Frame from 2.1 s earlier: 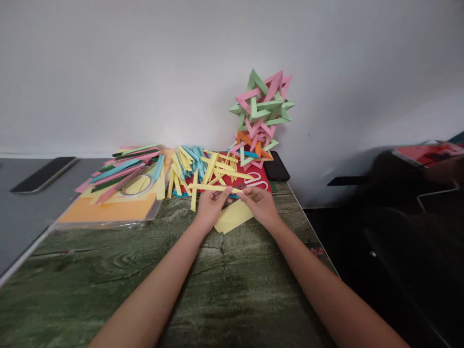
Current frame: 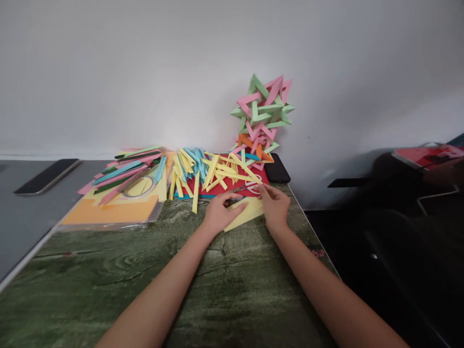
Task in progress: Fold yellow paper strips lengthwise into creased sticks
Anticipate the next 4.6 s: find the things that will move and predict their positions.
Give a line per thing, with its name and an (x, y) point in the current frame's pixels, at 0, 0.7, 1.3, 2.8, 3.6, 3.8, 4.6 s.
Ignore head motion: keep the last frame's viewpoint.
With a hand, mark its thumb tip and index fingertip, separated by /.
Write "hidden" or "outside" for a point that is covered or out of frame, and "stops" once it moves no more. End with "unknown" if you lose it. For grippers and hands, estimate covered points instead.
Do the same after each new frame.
yellow paper strip: (244, 210) (247, 204) (238, 193) (242, 200) (247, 188) (246, 192) (247, 195)
left hand: (245, 205)/(243, 199) (248, 214)/(246, 200) (234, 190)/(235, 192) (244, 202)/(244, 191) (234, 192)/(238, 193) (240, 193)/(241, 193) (238, 193)/(242, 194)
right hand: (261, 186)/(258, 184) (264, 192)/(261, 183) (268, 186)/(264, 187) (254, 187)/(256, 179) (237, 201)/(233, 199) (243, 196)/(238, 196) (241, 195)/(242, 196)

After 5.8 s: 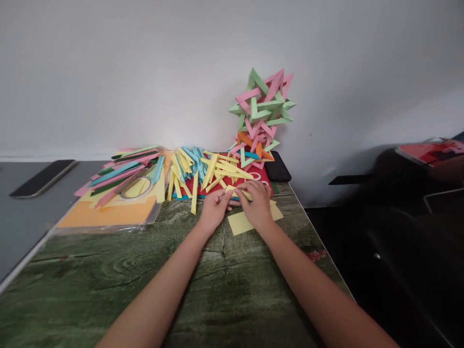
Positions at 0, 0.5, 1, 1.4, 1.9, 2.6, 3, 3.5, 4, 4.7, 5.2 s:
yellow paper strip: (241, 192) (236, 191) (235, 189) (233, 188) (231, 188) (227, 188) (224, 186) (222, 186) stops
left hand: (235, 192)/(240, 192) (231, 190)/(232, 192) (230, 190)/(231, 191) (232, 192)/(231, 194) (230, 189)/(229, 192) (235, 194)/(233, 195) (235, 193)/(234, 196) (233, 191)/(231, 190) (231, 189)/(229, 191) (223, 184)/(226, 189) (232, 192)/(232, 192)
right hand: (237, 191)/(238, 192) (239, 190)/(239, 193) (239, 190)/(239, 191) (240, 188)/(239, 189) (239, 189)/(238, 193) (240, 189)/(238, 194) (241, 189)/(237, 193) (240, 189)/(239, 189) (240, 190)/(239, 191) (237, 191)/(238, 181) (235, 192)/(239, 201)

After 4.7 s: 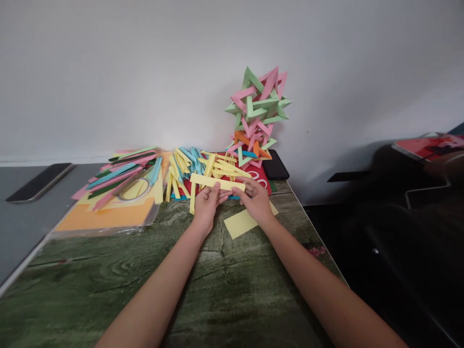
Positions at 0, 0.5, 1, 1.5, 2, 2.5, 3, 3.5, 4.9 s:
yellow paper strip: (218, 183) (218, 185) (217, 185) (224, 181) (231, 184) (233, 181) (231, 187) (231, 189) (244, 191)
left hand: (221, 184)/(224, 188) (230, 191)/(230, 191) (227, 187)/(229, 191) (217, 183)/(225, 185) (228, 187)/(229, 185) (213, 183)/(230, 191) (224, 185)/(224, 185) stops
right hand: (235, 190)/(236, 180) (233, 191)/(238, 200) (233, 191)/(236, 198) (248, 180)/(243, 190) (240, 185)/(241, 188) (258, 178)/(248, 194) (255, 179)/(252, 181) (255, 189)/(252, 185) (228, 198)/(228, 194)

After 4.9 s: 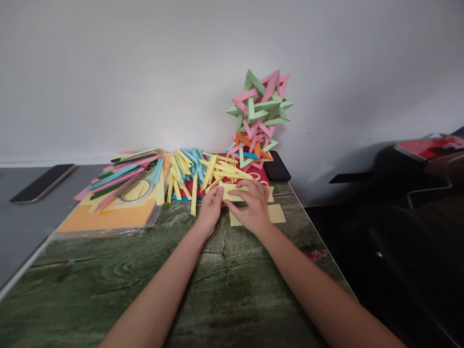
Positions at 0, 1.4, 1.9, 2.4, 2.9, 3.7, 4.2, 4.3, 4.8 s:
yellow paper strip: (245, 192) (248, 187) (247, 187) (246, 187) (246, 188) (245, 181) (249, 180) (250, 181) (245, 183)
right hand: (229, 200)/(230, 196) (235, 193)/(234, 194) (236, 191)/(238, 195) (238, 190)/(241, 198) (238, 190)/(242, 197) (228, 198)/(229, 198) (240, 187)/(242, 198) (240, 188)/(242, 198) (240, 188)/(240, 186)

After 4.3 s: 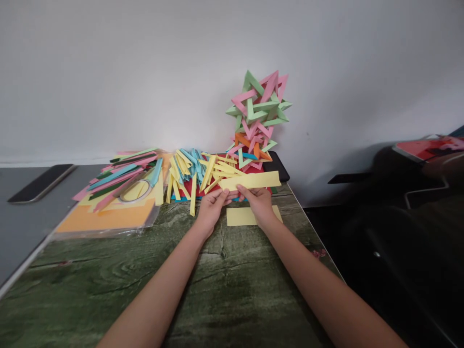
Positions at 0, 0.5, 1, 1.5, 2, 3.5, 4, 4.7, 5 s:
yellow paper strip: (249, 181) (244, 183) (246, 183) (241, 181) (241, 182) stops
left hand: (230, 191)/(236, 189) (231, 192)/(235, 192) (232, 191)/(238, 194) (226, 188)/(233, 188) (227, 189)/(232, 189) (231, 191)/(233, 189) (238, 198)/(236, 194) stops
right hand: (239, 188)/(241, 198) (239, 188)/(239, 186) (244, 185)/(250, 190) (245, 184)/(250, 182) (249, 183)/(254, 178) (244, 185)/(245, 183) (242, 187)/(247, 185) (240, 188)/(244, 186) (240, 189)/(244, 188)

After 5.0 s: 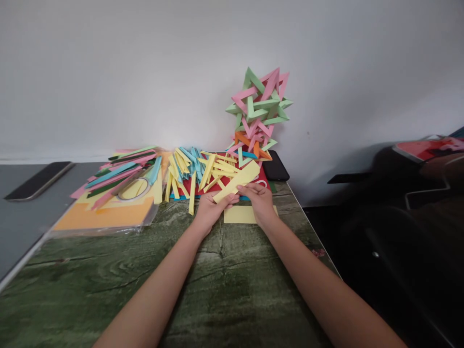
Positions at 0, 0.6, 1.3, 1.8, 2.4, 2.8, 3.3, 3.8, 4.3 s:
yellow paper strip: (237, 182) (237, 184) (238, 187) (237, 188) (237, 186) (238, 194) (227, 204) (227, 207) (228, 209)
left hand: (236, 196)/(237, 193) (235, 196)/(237, 198) (237, 198)/(239, 201) (237, 199)/(238, 202) (235, 197)/(237, 200) (241, 203)/(242, 203) (237, 197)/(240, 200) stops
right hand: (239, 189)/(243, 188) (248, 180)/(245, 180) (255, 178)/(256, 180) (257, 177)/(258, 178) (252, 180)/(253, 180) (246, 183)/(250, 183) (239, 189)/(238, 185) stops

